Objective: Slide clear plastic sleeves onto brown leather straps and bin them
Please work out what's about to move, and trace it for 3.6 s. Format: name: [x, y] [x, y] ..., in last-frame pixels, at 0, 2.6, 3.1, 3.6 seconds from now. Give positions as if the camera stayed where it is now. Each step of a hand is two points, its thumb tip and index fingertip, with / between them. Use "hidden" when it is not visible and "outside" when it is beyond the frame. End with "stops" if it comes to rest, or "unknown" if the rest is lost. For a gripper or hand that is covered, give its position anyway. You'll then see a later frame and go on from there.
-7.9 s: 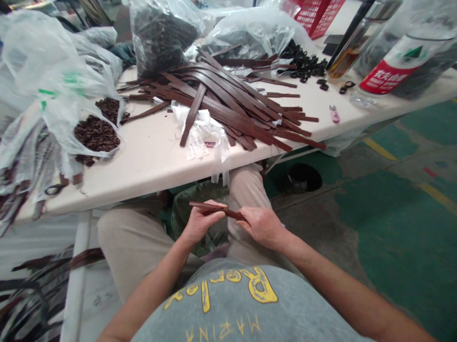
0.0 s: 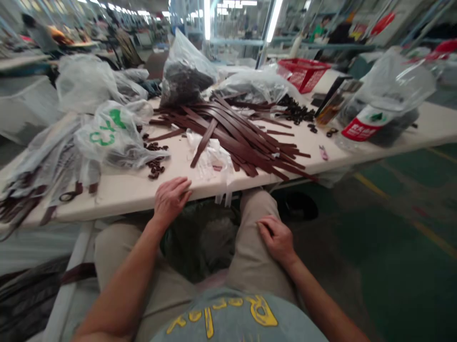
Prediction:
glass tea bottle: [329, 111] [334, 109] [339, 95] [314, 77]
silver metal bottle lid: [340, 97] [350, 87] [356, 70] [344, 23]
right hand: [260, 225]/[257, 226] [326, 104]/[344, 103] [330, 92]/[344, 90] [306, 70]/[315, 66]

